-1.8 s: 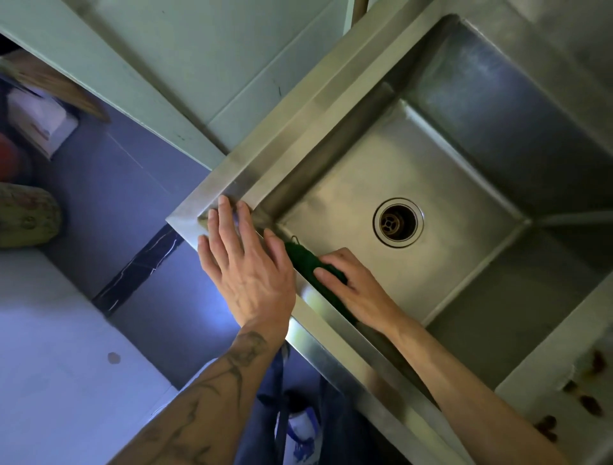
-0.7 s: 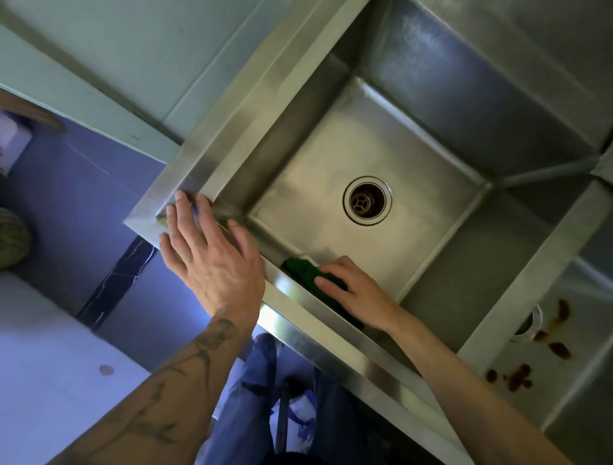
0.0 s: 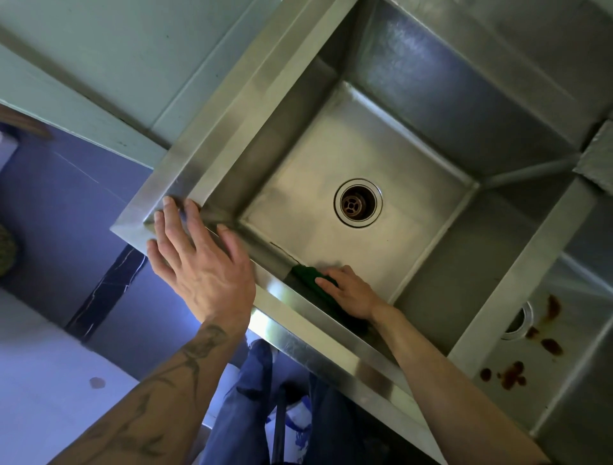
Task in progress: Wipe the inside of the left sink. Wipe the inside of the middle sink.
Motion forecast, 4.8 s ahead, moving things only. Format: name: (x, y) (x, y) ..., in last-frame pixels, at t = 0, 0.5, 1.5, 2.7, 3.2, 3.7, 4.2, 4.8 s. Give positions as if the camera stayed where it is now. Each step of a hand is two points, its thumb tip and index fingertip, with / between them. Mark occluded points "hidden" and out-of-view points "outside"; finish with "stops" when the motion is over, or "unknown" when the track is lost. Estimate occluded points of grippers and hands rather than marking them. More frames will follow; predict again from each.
dark green scouring cloth: (316, 286) (321, 290) (346, 313) (246, 236) (291, 241) (386, 261) (393, 284) (422, 309)
left hand: (214, 231)/(180, 207) (214, 231)/(181, 207) (214, 231)/(181, 207) (212, 232)/(180, 207) (214, 232)/(189, 210) (399, 268)/(375, 234) (398, 288)/(381, 265) (428, 304)/(426, 302)
right hand: (316, 280)/(313, 278) (324, 288)/(323, 283) (349, 306)/(347, 308) (232, 216)/(236, 222) (291, 217)/(286, 216) (429, 255)/(410, 237) (518, 277)/(530, 268) (494, 302)/(511, 302)

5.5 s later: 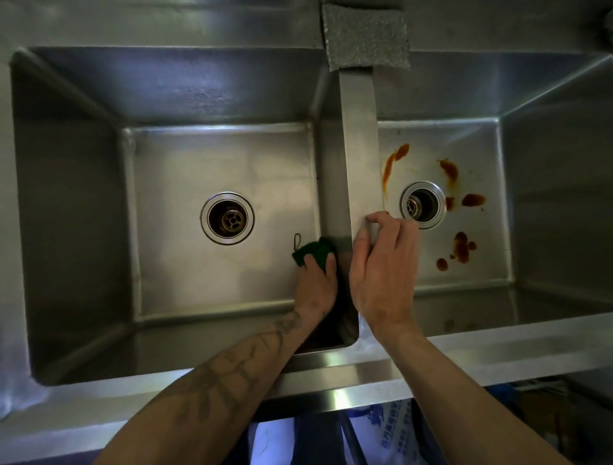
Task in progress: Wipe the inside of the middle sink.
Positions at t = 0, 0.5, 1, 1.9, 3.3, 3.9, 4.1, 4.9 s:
dark green scouring cloth: (318, 259) (328, 242) (331, 191) (329, 190) (326, 103) (310, 110) (311, 136) (318, 261)
left hand: (330, 253)/(323, 259) (333, 223)/(329, 227) (334, 191)/(333, 196) (328, 189)/(327, 193) (327, 105)/(328, 109) (319, 112)/(314, 114) (317, 134)/(310, 137) (327, 260)/(317, 257)

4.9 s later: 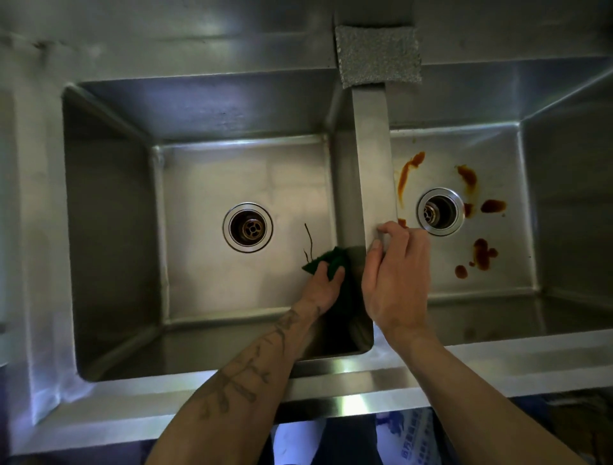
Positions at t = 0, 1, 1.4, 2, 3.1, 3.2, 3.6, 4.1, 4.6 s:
dark green scouring cloth: (334, 268) (453, 209) (495, 175) (413, 163) (375, 161) (371, 168) (370, 179) (386, 173) (413, 153)
left hand: (343, 267)/(334, 263) (466, 193)/(455, 196) (517, 165)/(484, 163) (390, 178)/(372, 162) (387, 185)/(367, 160) stops
right hand: (378, 241)/(385, 229) (457, 265)/(473, 223) (477, 217)/(506, 184) (422, 162)/(430, 145) (379, 161)/(385, 150) (376, 174)/(376, 162) (373, 183)/(373, 171) (395, 173)/(395, 161) (421, 158)/(426, 155)

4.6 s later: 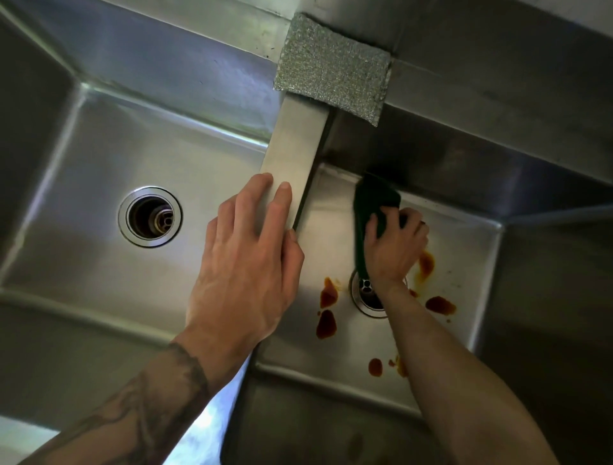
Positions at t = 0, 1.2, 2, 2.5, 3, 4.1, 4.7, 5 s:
dark green scouring cloth: (374, 211) (363, 217) (323, 232) (337, 224) (327, 234) (289, 312) (333, 244) (300, 320)
left hand: (284, 232)/(276, 192) (285, 231)/(277, 191) (285, 230)/(277, 191) (284, 229)/(276, 191) (284, 229)/(276, 191) (256, 314)/(254, 258) stops
right hand: (378, 220)/(388, 219) (368, 220)/(376, 214) (329, 235)/(335, 227) (343, 229)/(351, 224) (326, 245)/(335, 238) (294, 322)/(296, 307) (338, 251)/(347, 241) (301, 331)/(302, 316)

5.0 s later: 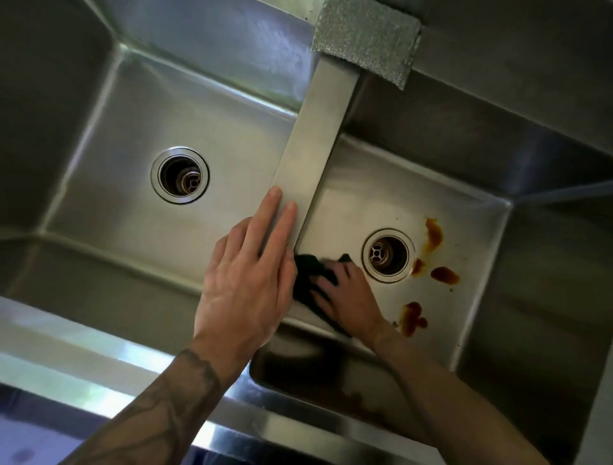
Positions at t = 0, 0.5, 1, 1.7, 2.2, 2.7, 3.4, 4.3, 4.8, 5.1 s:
dark green scouring cloth: (314, 280) (313, 277) (306, 274) (305, 311) (321, 318) (334, 297) (342, 325) (376, 305) (382, 273) (360, 326)
right hand: (314, 289)/(316, 277) (317, 281)/(318, 269) (307, 281)/(310, 271) (312, 318)/(312, 305) (335, 322)/(333, 309) (345, 301)/(345, 290) (354, 336)/(352, 321) (388, 313)/(393, 300) (385, 285)/(394, 275) (371, 335)/(373, 317)

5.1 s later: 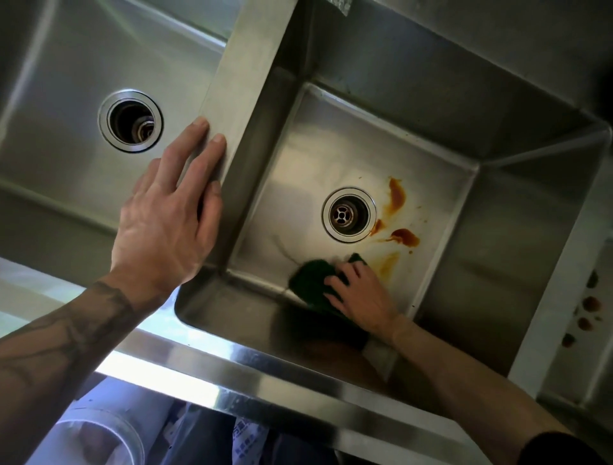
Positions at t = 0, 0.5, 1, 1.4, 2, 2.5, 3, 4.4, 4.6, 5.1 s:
dark green scouring cloth: (319, 285) (348, 252) (379, 232) (395, 241) (380, 280) (379, 283) (369, 271) (419, 192) (370, 201) (364, 183)
right hand: (330, 293)/(332, 277) (355, 260)/(363, 248) (378, 243)/(390, 233) (392, 252)/(407, 247) (380, 292)/(392, 284) (385, 296)/(395, 290) (373, 283)/(387, 271) (418, 205)/(430, 206) (378, 215)/(386, 203) (374, 192)/(378, 180)

